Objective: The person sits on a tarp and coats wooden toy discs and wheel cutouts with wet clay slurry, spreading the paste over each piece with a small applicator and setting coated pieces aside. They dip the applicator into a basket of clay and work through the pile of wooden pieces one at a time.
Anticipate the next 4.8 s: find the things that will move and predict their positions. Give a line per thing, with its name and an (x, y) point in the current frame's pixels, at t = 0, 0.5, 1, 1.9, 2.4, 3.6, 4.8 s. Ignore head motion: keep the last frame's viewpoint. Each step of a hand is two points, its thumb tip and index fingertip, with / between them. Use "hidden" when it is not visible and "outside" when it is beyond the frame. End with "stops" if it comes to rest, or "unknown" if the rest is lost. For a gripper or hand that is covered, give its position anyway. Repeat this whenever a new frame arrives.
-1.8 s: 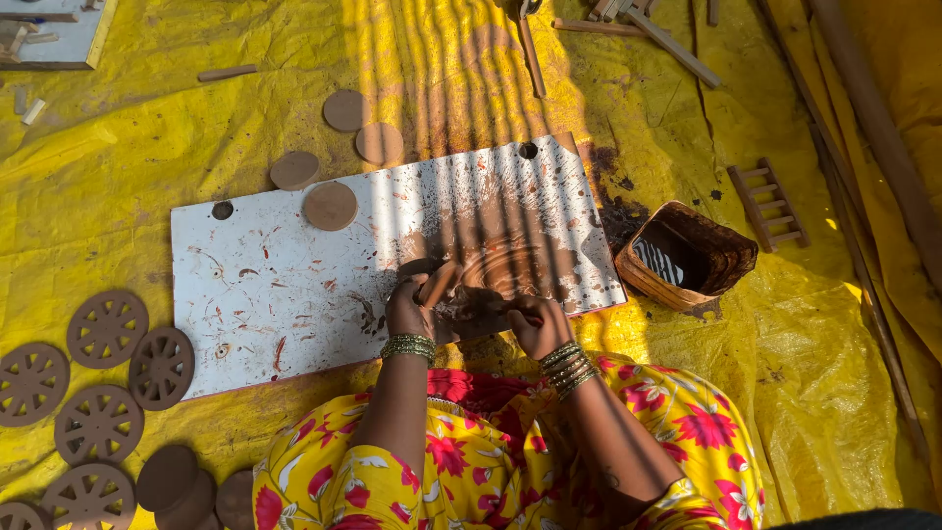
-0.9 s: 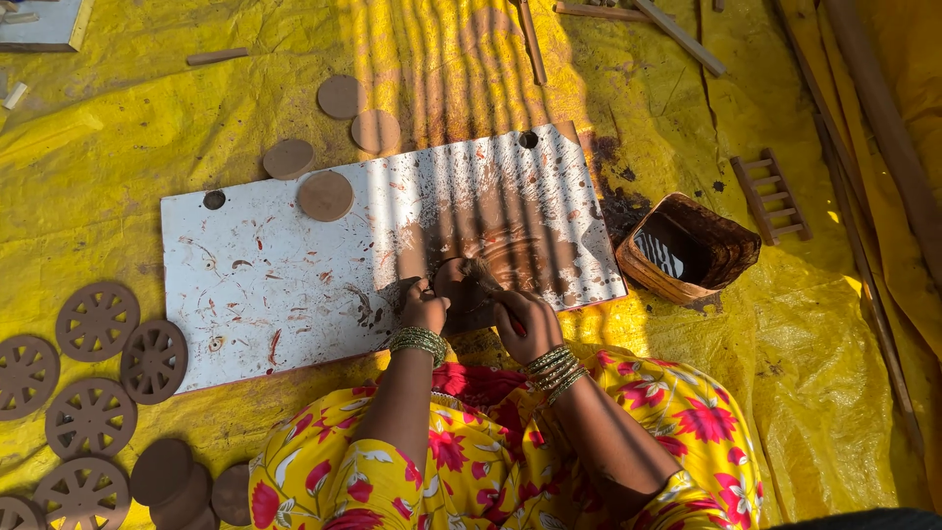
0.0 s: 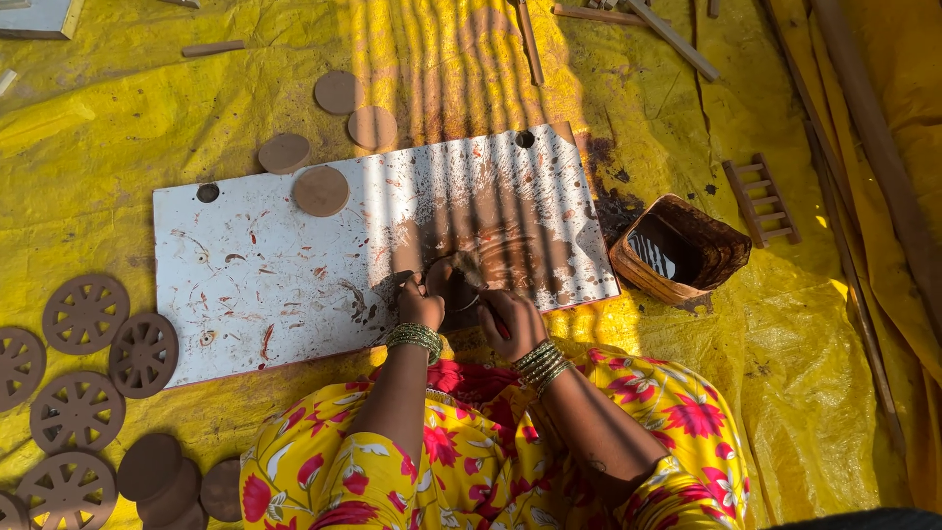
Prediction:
solid wooden disc, dark clay-coated: (452, 283) (449, 276) (447, 281) (437, 276) (437, 268) (427, 271) (429, 269)
left hand: (434, 295)/(417, 270) (428, 293)/(391, 267) (428, 290)/(398, 259) (433, 279)/(406, 259) (420, 257)/(429, 265) (424, 272)/(414, 262) (421, 255)/(416, 253)
right hand: (483, 312)/(481, 299) (471, 315)/(468, 297) (488, 308)/(487, 297) (494, 296)/(487, 289) (489, 298)/(485, 291) (492, 292)/(485, 282) (480, 300)/(481, 291)

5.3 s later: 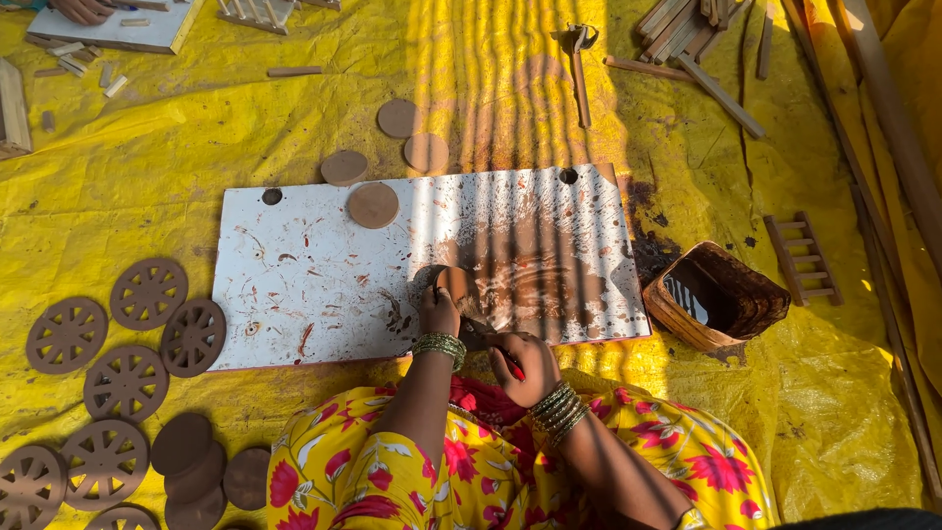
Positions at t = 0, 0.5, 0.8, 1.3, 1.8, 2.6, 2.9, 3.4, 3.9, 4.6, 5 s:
solid wooden disc, dark clay-coated: (452, 286) (455, 283) (457, 283) (456, 285) (468, 290) (481, 291) (463, 293) (468, 299) (465, 286) (470, 303) (460, 289)
red-handled applicator brush: (493, 340) (514, 310) (504, 324) (507, 314) (519, 304) (528, 298) (510, 313) stops
left hand: (442, 278)/(448, 289) (439, 283)/(440, 280) (445, 281)/(449, 286) (447, 288)/(438, 284) (463, 301)/(446, 285) (467, 303)/(455, 287) (463, 292)/(455, 269) (454, 278)/(445, 268) (469, 280)/(444, 280) (475, 305)/(453, 297) (467, 295)/(446, 274)
right hand: (495, 351)/(489, 342) (523, 327)/(518, 314) (507, 325)/(504, 324) (513, 328)/(510, 322) (527, 310)/(519, 315) (541, 302)/(534, 300) (525, 319)/(518, 318) (526, 315)/(526, 321) (531, 310)/(523, 304) (521, 311)/(512, 309) (515, 313)/(517, 321)

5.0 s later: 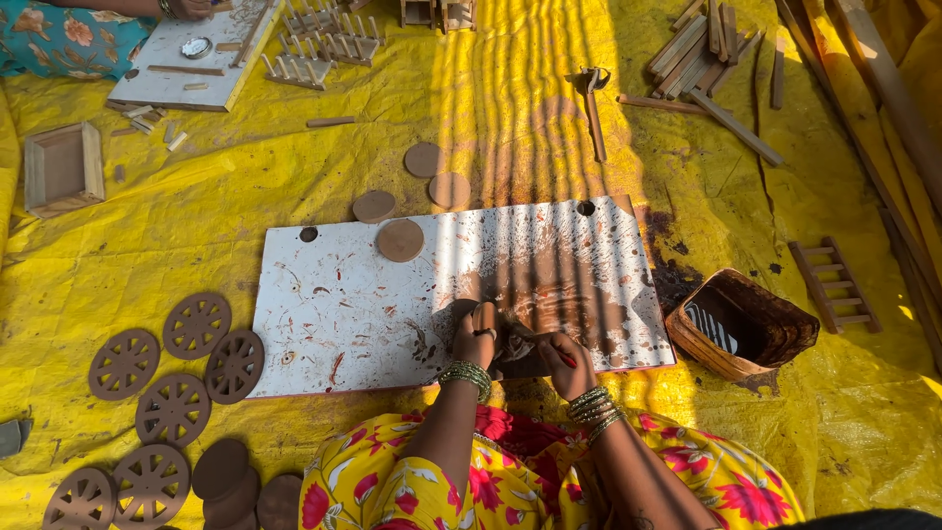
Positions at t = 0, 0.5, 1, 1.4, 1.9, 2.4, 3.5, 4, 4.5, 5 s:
solid wooden disc, dark clay-coated: (484, 321) (485, 325) (485, 335) (486, 338) (483, 330) (370, 249) outside outside hidden hidden
red-handled applicator brush: (534, 337) (520, 345) (531, 344) (537, 341) (513, 353) (555, 321) (594, 302) (588, 324) (573, 330) (637, 311)
left hand: (491, 327)/(470, 306) (474, 312)/(474, 306) (465, 317)/(478, 322) (464, 309)/(475, 315) (461, 303)/(477, 333) (337, 268)/(352, 246) outside outside outside (226, 528)/(209, 524)
right hand: (540, 344)/(541, 352) (535, 352)/(528, 350) (535, 354)/(529, 349) (545, 343)/(535, 350) (529, 360)/(522, 355) (572, 331)/(564, 330) (626, 296)/(619, 295) (616, 325)/(605, 321) (601, 329)/(588, 322) (673, 303)/(649, 298)

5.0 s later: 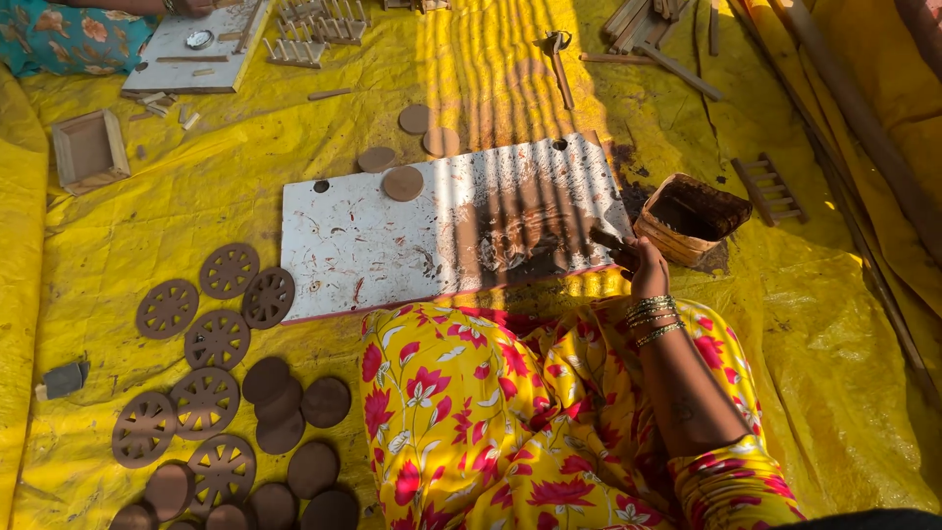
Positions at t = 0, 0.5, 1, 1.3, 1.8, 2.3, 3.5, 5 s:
red-handled applicator brush: (612, 243) (584, 254) (705, 228) (702, 259) (711, 268) (719, 260) (637, 214) (529, 294)
solid wooden disc, light brown: (402, 183) (402, 183) (402, 183) (402, 183) (403, 189) (422, 212) (489, 246) (484, 252)
left hand: (259, 472)/(242, 473) (351, 244)/(357, 229) (413, 242)/(404, 233) (433, 252)/(422, 238) (439, 235)/(409, 220) (449, 245)/(422, 234) (493, 249)/(492, 250) (458, 261)/(472, 274)
right hand: (642, 231)/(622, 231) (603, 245)/(595, 246) (703, 240)/(704, 242) (698, 258)/(705, 260) (711, 266)/(713, 271) (733, 251)/(731, 257) (676, 250)/(659, 242) (552, 296)/(542, 293)

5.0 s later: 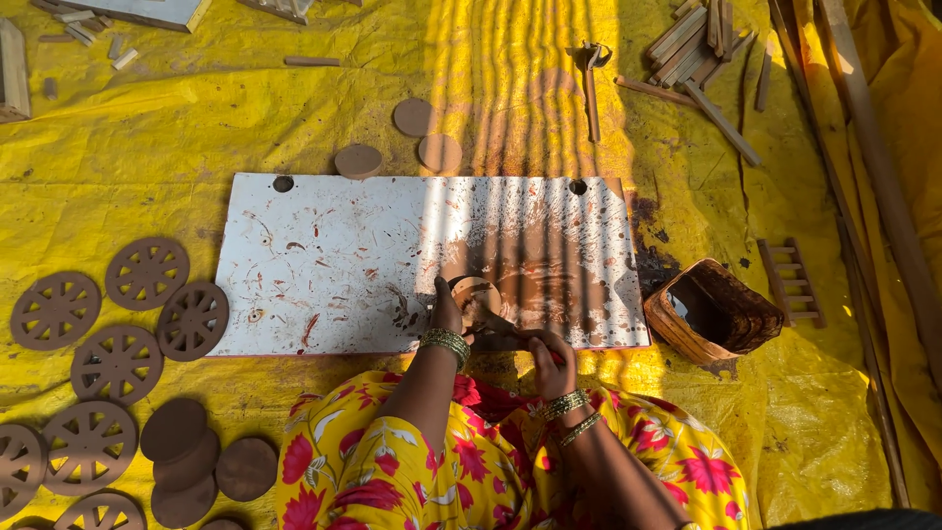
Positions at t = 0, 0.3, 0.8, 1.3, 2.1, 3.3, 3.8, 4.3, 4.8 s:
red-handled applicator brush: (508, 328) (493, 333) (486, 322) (512, 302) (491, 313) (505, 310) (515, 300) (503, 321) (542, 284)
solid wooden disc, light brown: (473, 302) (472, 303) (472, 301) (475, 301) (456, 293) (447, 281) (465, 285) (440, 269) (469, 282)
left hand: (437, 276)/(448, 288) (435, 275)/(448, 286) (438, 277)/(450, 289) (456, 292)/(461, 290) (446, 283)/(440, 284) (447, 291)/(431, 281) (459, 294)/(441, 281) (439, 278)/(423, 274) (456, 287)/(449, 272)
right hand: (533, 336)/(522, 329) (522, 335)/(510, 330) (512, 334)/(508, 337) (541, 313)/(525, 308) (534, 318)/(518, 318) (539, 312)/(526, 309) (545, 311)/(530, 306) (527, 324)/(516, 321) (573, 306)/(563, 305)

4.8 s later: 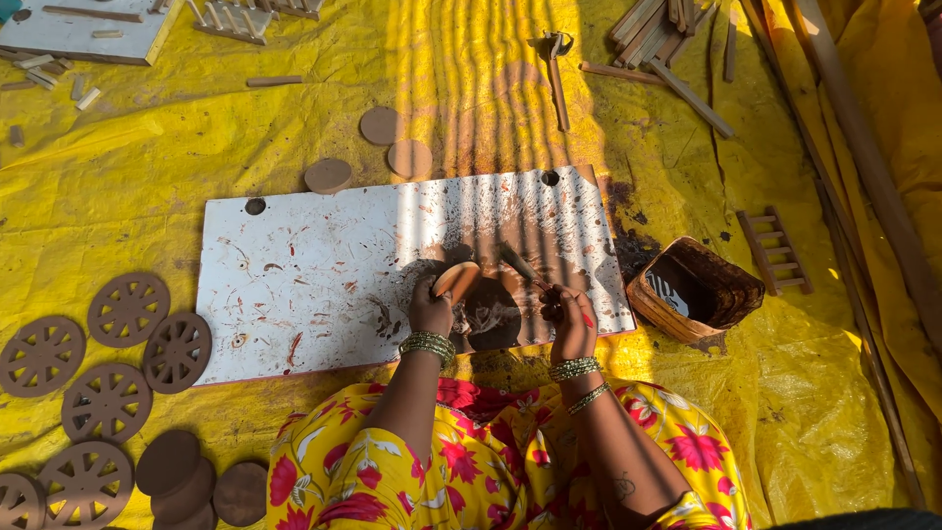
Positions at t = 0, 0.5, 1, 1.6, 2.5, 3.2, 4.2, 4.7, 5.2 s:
red-handled applicator brush: (530, 277) (487, 311) (492, 301) (497, 292) (609, 271) (567, 278) (539, 293) (517, 292) (518, 294)
solid wooden disc, light brown: (456, 283) (441, 296) (443, 297) (455, 290) (443, 257) (465, 262) (455, 257) (468, 279) (462, 283)
left hand: (446, 289)/(437, 275) (427, 274)/(426, 273) (425, 286)/(430, 279) (442, 281)/(441, 270) (417, 258)/(417, 242) (443, 263)/(440, 250) (437, 245)/(440, 237) (468, 266)/(472, 264) (453, 274)/(446, 271)
right hand: (563, 296)/(553, 296) (513, 315)/(502, 317) (509, 310)/(505, 321) (516, 295)/(507, 304) (651, 291)/(635, 286) (621, 288)/(596, 286) (597, 300)/(567, 300) (542, 288)/(528, 292) (538, 286)/(535, 306)

